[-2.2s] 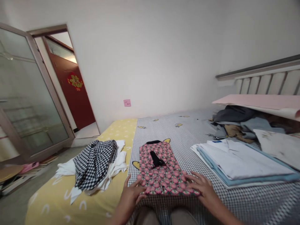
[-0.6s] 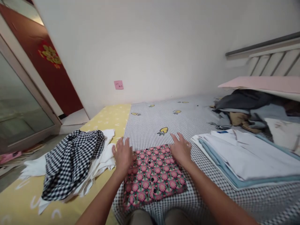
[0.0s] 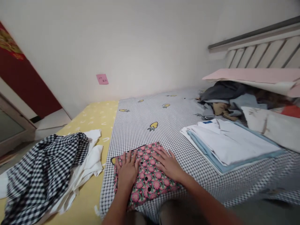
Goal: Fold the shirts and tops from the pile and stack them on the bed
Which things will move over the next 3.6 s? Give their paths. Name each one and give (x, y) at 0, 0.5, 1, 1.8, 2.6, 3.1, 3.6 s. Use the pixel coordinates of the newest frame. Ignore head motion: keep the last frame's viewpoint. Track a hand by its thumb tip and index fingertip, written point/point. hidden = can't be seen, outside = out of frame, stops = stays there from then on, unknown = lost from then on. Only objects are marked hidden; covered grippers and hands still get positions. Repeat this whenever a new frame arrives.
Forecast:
left hand: (138, 162)/(136, 152) (127, 173)/(127, 163) (103, 224)/(112, 220) (123, 206)/(119, 209) (127, 206)/(128, 206) unknown
right hand: (157, 164)/(152, 155) (181, 155)/(180, 147) (176, 184)/(176, 181) (170, 186)/(175, 187) (177, 181)/(178, 176) (137, 167)/(136, 157) (147, 209)/(134, 178)

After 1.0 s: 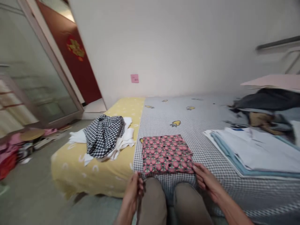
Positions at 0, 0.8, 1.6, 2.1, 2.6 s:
left hand: (136, 170)/(138, 174) (148, 166)/(143, 170) (151, 167)/(149, 171) unknown
right hand: (190, 165)/(190, 166) (184, 166)/(188, 170) (191, 165)/(192, 164) (158, 149)/(157, 142) (163, 176)/(156, 154)

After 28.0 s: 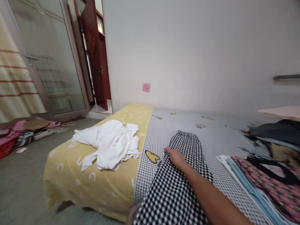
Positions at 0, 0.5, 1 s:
black-and-white checkered pants: (176, 184) (177, 183) (171, 212)
right hand: (170, 153)/(166, 151) (169, 151)/(166, 150) (177, 210)/(169, 190)

